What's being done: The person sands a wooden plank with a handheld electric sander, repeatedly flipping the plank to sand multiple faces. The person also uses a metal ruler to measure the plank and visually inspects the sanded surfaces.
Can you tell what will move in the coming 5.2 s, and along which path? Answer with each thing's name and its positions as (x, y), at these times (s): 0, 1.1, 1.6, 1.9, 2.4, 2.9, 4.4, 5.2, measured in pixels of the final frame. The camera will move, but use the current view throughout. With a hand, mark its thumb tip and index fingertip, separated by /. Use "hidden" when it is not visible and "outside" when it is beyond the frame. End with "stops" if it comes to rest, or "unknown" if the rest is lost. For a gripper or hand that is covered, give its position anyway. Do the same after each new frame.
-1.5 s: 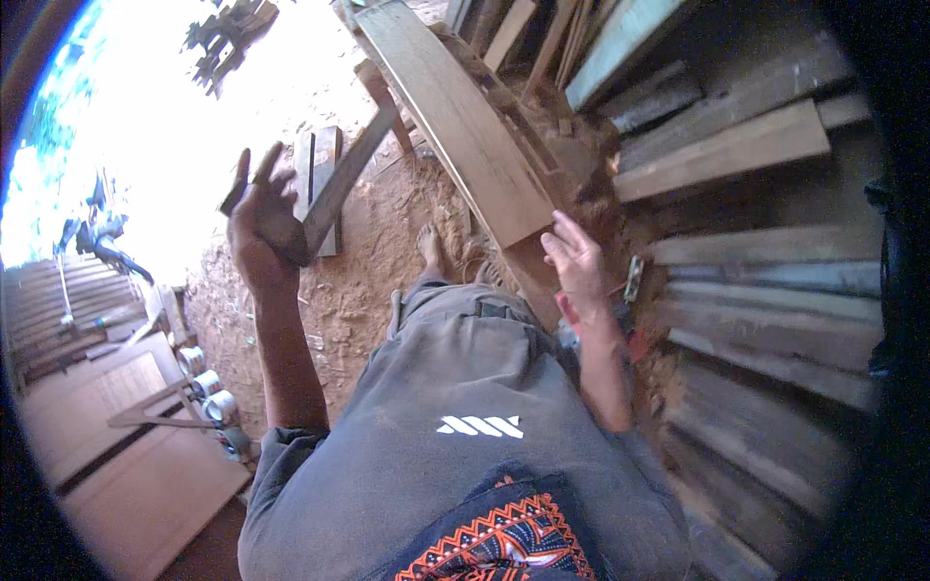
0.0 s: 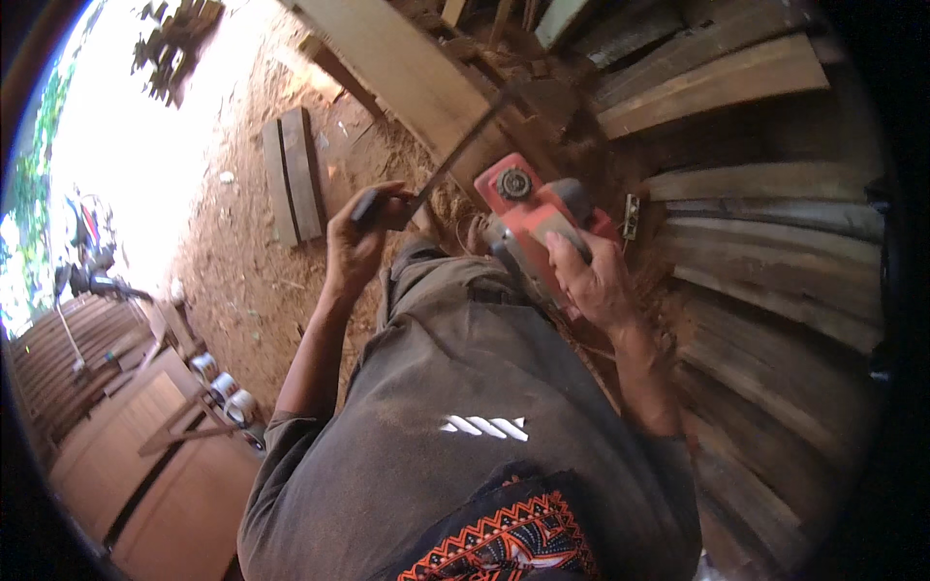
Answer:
red electric planer (sander): (543, 232) (406, 59) (558, 248) (599, 272) (538, 217) (387, 34) outside outside
metal try square ruler: (440, 171) (325, 182) (444, 158) (461, 146) (388, 65) (367, 28) (243, 85) (248, 116)
left hand: (397, 204)/(401, 188) (286, 239)/(288, 223) (384, 188)/(389, 172) (413, 165)/(420, 156) (344, 83)/(350, 72) (324, 49)/(330, 42) (215, 120)/(219, 117) (217, 152)/(221, 148)
right hand: (554, 229)/(556, 257) (400, 12)/(406, 50) (576, 238)/(568, 264) (594, 276)/(585, 259) (552, 229)/(557, 257) (467, 100)/(481, 135) outside outside

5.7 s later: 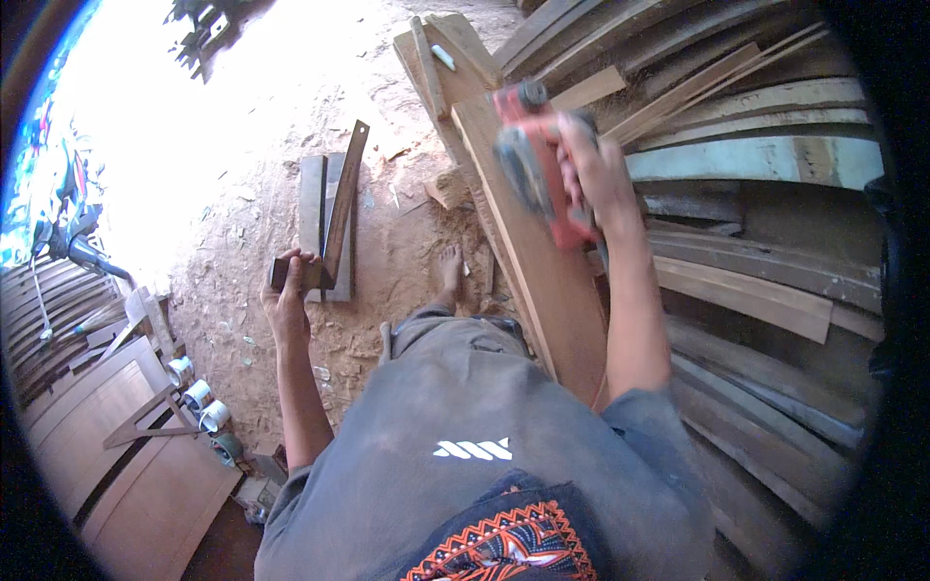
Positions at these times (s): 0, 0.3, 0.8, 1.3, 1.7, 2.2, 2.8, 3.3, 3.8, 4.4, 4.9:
red electric planer (sander): (545, 164) (517, 108) (621, 406) (636, 477) (635, 474) (611, 490) (602, 510) stops
thick light wooden plank: (541, 259) (541, 259) (565, 284) (572, 361) (612, 383) (571, 366) (551, 381) (527, 393) outside outside outside
metal try square ruler: (341, 218) (312, 250) (497, 153) (412, 216) (444, 326) (392, 380) (474, 381) (483, 416) (510, 472) (526, 471) (523, 469)
left hand: (293, 259)/(298, 250) (263, 266)/(274, 270) (501, 247)/(558, 210) (441, 319)/(478, 244) (542, 346)/(503, 292) (441, 371)/(418, 357) (499, 393)/(483, 374) (503, 420)/(492, 402) (566, 488)/(526, 422) (582, 487)/(542, 423) (580, 486)/(539, 418)
right hand: (566, 121)/(563, 158) (529, 43)/(528, 81) (651, 402)/(624, 406) (634, 475)/(615, 470) (617, 460)/(613, 452) (610, 471)/(598, 474) (582, 442)/(592, 426) (519, 437)/(531, 402) (615, 469)/(621, 434) (636, 471)/(647, 430) (634, 470)/(649, 423)

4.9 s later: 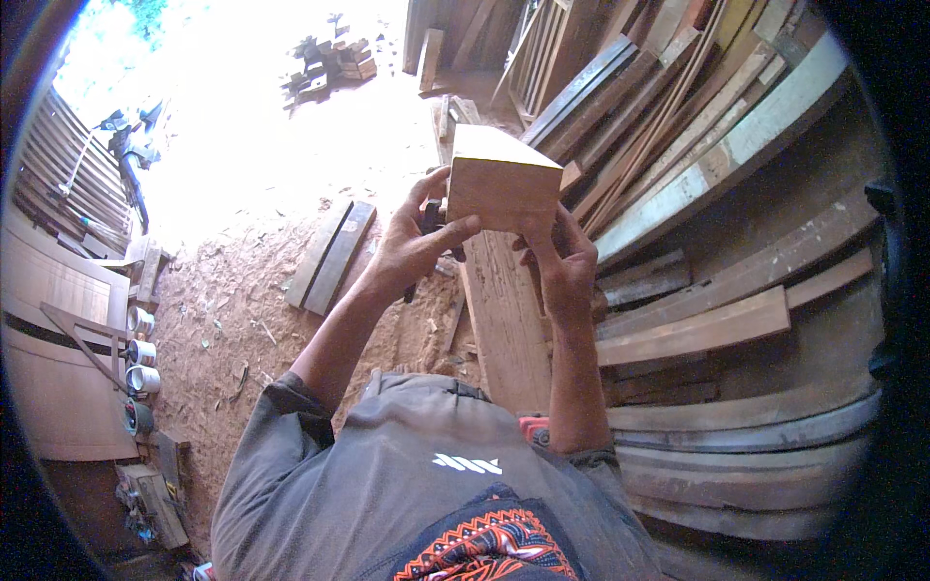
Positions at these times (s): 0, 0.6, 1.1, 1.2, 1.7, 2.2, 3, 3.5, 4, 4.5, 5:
thick light wooden plank: (501, 168) (501, 252) (468, 270) (474, 277) (500, 251) (499, 249) (484, 269) (469, 275) (479, 242) (505, 201) (502, 199)
metal try square ruler: (432, 222) (447, 306) (441, 331) (449, 324) (480, 303) (398, 330) (402, 326) (421, 383) (397, 306) (416, 256) (411, 250)
left hand: (476, 224)/(450, 177) (465, 312)/(452, 292) (476, 308)/(466, 300) (479, 324)/(467, 309) (502, 306)/(475, 290) (420, 320)/(402, 316) (426, 338)/(418, 327) (442, 383)/(431, 366) (440, 329)/(422, 262) (475, 254)/(447, 211) (469, 245)/(443, 205)
right hand: (526, 221)/(533, 197) (523, 357)/(559, 323) (478, 392)/(524, 349) (475, 402)/(526, 361) (498, 376)/(546, 332) (498, 373)/(542, 325) (441, 361)/(441, 362) (459, 394)/(465, 380) (502, 332)/(513, 292) (540, 248)/(534, 236) (535, 242)/(528, 230)

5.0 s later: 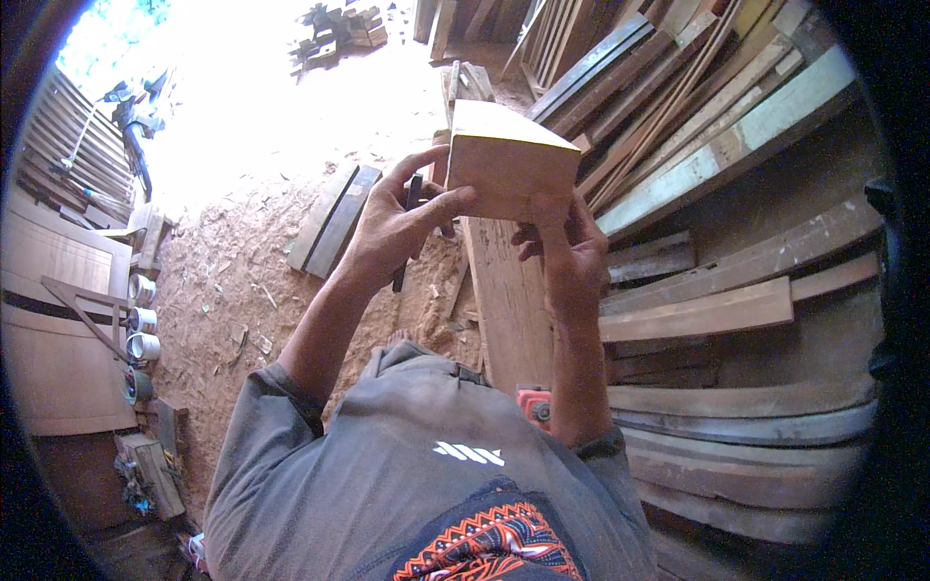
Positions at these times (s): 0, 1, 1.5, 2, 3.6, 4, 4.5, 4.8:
thick light wooden plank: (509, 153) (497, 152) (497, 151) (497, 152) (533, 141) (513, 151) (491, 147) (490, 146)
metal try square ruler: (413, 200) (404, 200) (403, 200) (404, 200) (465, 194) (418, 187) (396, 193) (396, 192)
left hand: (473, 196)/(448, 158) (460, 193)/(435, 157) (457, 190)/(433, 156) (457, 191)/(435, 159) (523, 196)/(484, 150) (480, 186)/(452, 149) (447, 181)/(429, 154) (448, 182)/(429, 155)
right hand: (542, 197)/(535, 186) (528, 197)/(527, 181) (530, 194)/(529, 177) (528, 196)/(527, 180) (588, 192)/(572, 195) (538, 196)/(539, 184) (509, 198)/(520, 171) (508, 195)/(518, 172)

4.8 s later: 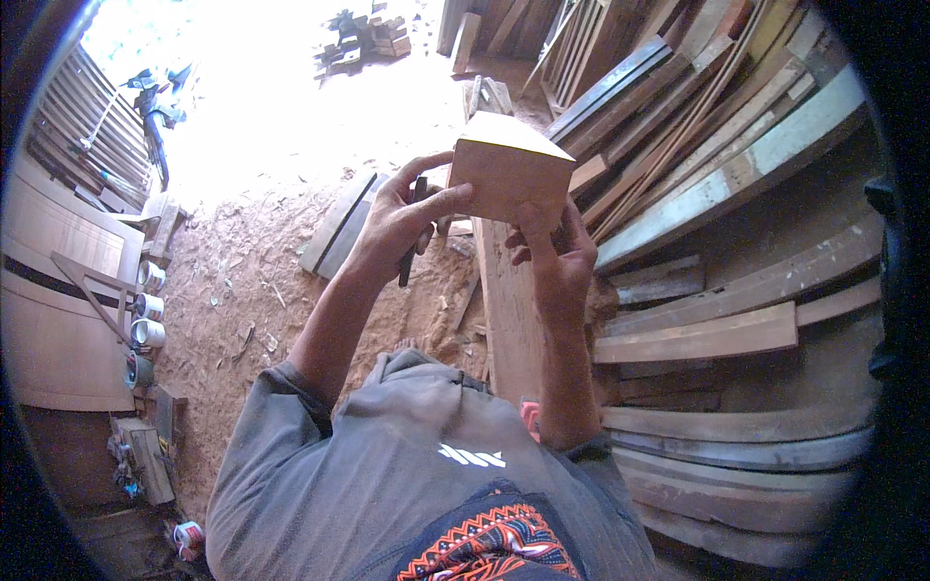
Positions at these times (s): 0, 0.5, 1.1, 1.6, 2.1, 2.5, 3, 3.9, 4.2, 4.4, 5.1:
red electric planer (sander): (530, 420) (530, 420) (531, 451) (525, 449) (543, 414) (541, 343) (536, 288) (474, 122) (469, 74) (480, 99) (522, 209)
thick light wooden plank: (509, 160) (503, 181) (507, 247) stops
metal try square ruler: (417, 198) (417, 224) (403, 249) (513, 331) (514, 330) (442, 291) (416, 256) (383, 197) (377, 194) (387, 149) (484, 124)
left hand: (468, 190)/(450, 164) (465, 228)/(444, 185) (371, 218)/(377, 193) (465, 329)/(475, 322) (467, 333)/(477, 328) (396, 304)/(401, 294) (372, 271)/(377, 262) (356, 199)/(358, 199) (350, 191)/(351, 194) (358, 149)/(358, 150) (468, 114)/(474, 115)
right hand: (525, 207)/(535, 185) (519, 249)/(535, 221) (556, 429)/(582, 418) (534, 464)/(517, 475) (551, 429)/(537, 433) (557, 345)/(544, 370) (550, 280)/(539, 303) (502, 129)/(497, 156) (493, 70)/(489, 94) (514, 110)/(500, 136) (536, 227)/(531, 251)

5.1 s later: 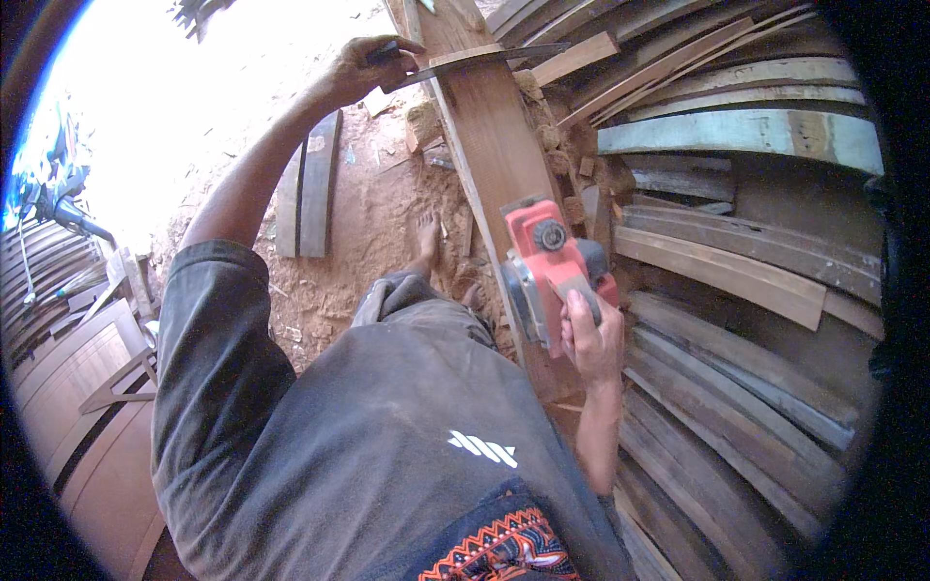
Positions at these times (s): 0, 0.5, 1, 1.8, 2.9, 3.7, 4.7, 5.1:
red electric planer (sander): (554, 276) (451, 116) (514, 196) (580, 446) stops
thick light wooden plank: (504, 182) (504, 182) (504, 182) (559, 315) (493, 257) (532, 266) stops
metal try square ruler: (443, 67) (338, 122) (337, 243) (489, 362) hidden (423, 306) (454, 277) (361, 295)
left hand: (411, 61)/(421, 53) (291, 153)/(293, 139) (299, 236)/(312, 234) (526, 354)/(515, 341) (475, 380)/(463, 340) (306, 292)/(343, 264) (377, 224)/(406, 228) (260, 307)/(293, 282)
right hand: (574, 293)/(567, 315) (474, 78)/(472, 107) (583, 183)/(551, 205) (591, 450)/(577, 448) (492, 371)/(497, 347) (588, 310)/(590, 288) (566, 264)/(569, 255) (555, 332)/(556, 320)

